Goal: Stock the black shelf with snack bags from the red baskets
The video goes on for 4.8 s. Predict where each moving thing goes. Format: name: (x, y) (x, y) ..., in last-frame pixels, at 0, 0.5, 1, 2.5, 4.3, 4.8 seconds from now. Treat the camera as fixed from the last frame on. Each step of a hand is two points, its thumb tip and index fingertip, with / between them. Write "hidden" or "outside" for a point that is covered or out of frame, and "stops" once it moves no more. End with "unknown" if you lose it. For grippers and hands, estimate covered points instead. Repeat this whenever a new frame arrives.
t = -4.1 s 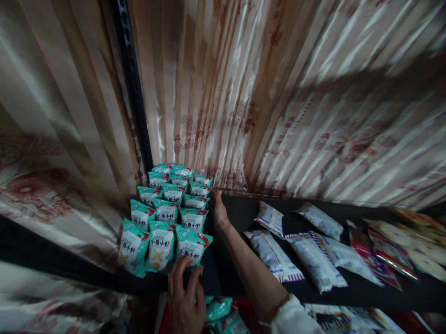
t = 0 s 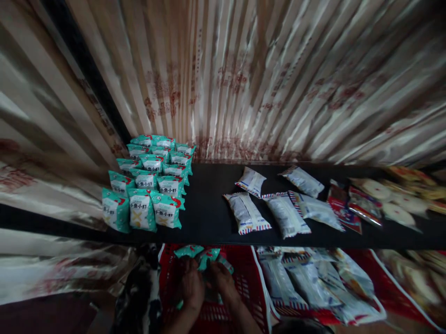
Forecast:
teal snack bag: (208, 260) (217, 292) (226, 316) (203, 159) stops
teal snack bag: hidden hidden hidden hidden (218, 270) (216, 279)
left hand: (194, 272)/(197, 262) (202, 324)/(211, 311) (195, 310)/(204, 313) (205, 177)/(202, 169) (206, 294)/(213, 289) (203, 287)/(208, 277)

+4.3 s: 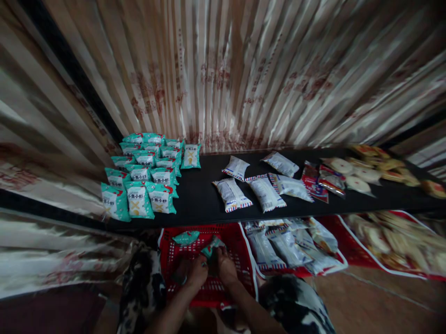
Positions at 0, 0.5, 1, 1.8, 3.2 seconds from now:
teal snack bag: (213, 248) (211, 254) (207, 261) (203, 185) (191, 159)
left hand: (203, 267)/(209, 262) (200, 261)/(204, 253) (204, 269)/(198, 245) (197, 200)/(191, 188) (193, 180)/(190, 171)
right hand: (222, 261)/(216, 249) (222, 254)/(215, 251) (222, 245)/(217, 241) (207, 196)/(207, 197) (196, 168)/(196, 169)

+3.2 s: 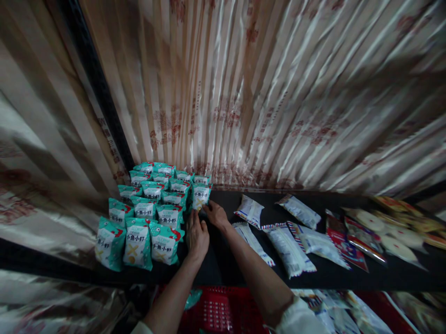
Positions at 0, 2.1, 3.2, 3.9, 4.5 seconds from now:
teal snack bag: (193, 298) (189, 307) outside (213, 251) (200, 209)
left hand: (201, 222)/(198, 210) (176, 300)/(177, 301) outside/(187, 313) (207, 270)/(196, 244) (204, 238)/(199, 223)
right hand: (204, 206)/(204, 208) (204, 312)/(206, 314) outside (222, 264)/(220, 252) (206, 218)/(206, 212)

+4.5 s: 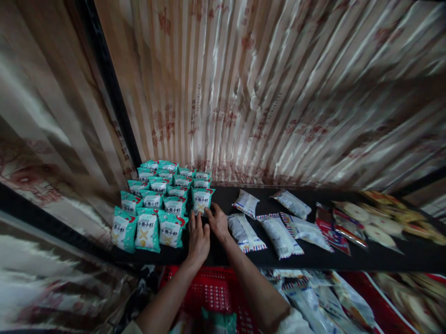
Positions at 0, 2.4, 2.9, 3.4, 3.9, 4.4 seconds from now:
teal snack bag: hidden (191, 325) (207, 324) (212, 278) (205, 221) (199, 216)
left hand: (206, 225)/(201, 213) (183, 321)/(185, 305) outside/(196, 327) (200, 316)/(200, 286) (203, 254)/(201, 234) (200, 245)/(197, 228)
right hand: (207, 208)/(207, 204) (195, 309)/(189, 318) outside/(214, 325) (217, 299)/(223, 277) (210, 231)/(214, 219) (203, 226)/(207, 215)

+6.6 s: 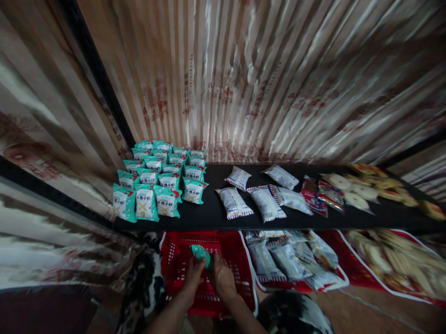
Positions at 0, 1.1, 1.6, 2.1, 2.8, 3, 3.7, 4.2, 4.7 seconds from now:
teal snack bag: (201, 256) (182, 300) (197, 263) (193, 202) (196, 203) (195, 202) stops
left hand: (204, 259)/(201, 256) (191, 296)/(194, 278) (192, 247)/(195, 234) (188, 241)/(193, 227) (183, 227)/(178, 207) (183, 227)/(178, 208) (184, 231)/(184, 211) (186, 232)/(186, 213) (187, 233)/(187, 214)
right hand: (214, 269)/(210, 256) (201, 293)/(186, 268) (205, 273)/(202, 251) (194, 211)/(201, 203) (197, 212)/(203, 203) (195, 212)/(201, 203) (192, 213)/(197, 203) (195, 206)/(197, 198) (195, 205)/(196, 198)

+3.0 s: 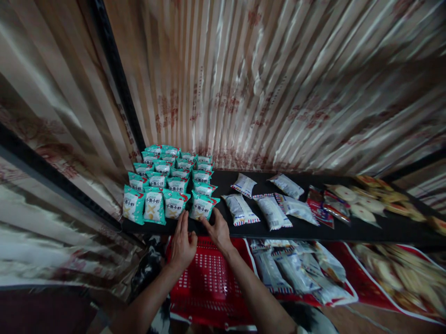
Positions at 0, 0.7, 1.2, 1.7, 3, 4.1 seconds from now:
white snack bag with striped ends: (240, 209) (240, 209) (240, 209) (240, 209) (239, 210) (251, 215)
left hand: (191, 232)/(187, 212) (192, 235)/(192, 215) (194, 237)/(194, 218) (194, 238)/(194, 218) (217, 251)/(225, 241) (250, 220)/(239, 211)
right hand: (203, 217)/(208, 208) (199, 218)/(204, 208) (203, 211)/(205, 203) (204, 210)/(204, 203) (239, 223)/(244, 209) unknown

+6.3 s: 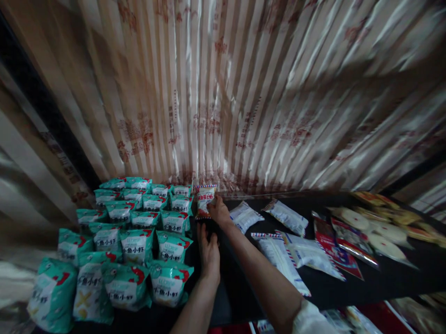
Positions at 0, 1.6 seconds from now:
white snack bag with striped ends: (205, 200) (209, 209)
white snack bag with striped ends: (245, 216) (261, 266)
right hand: (210, 205)/(212, 196) (283, 274)/(275, 265)

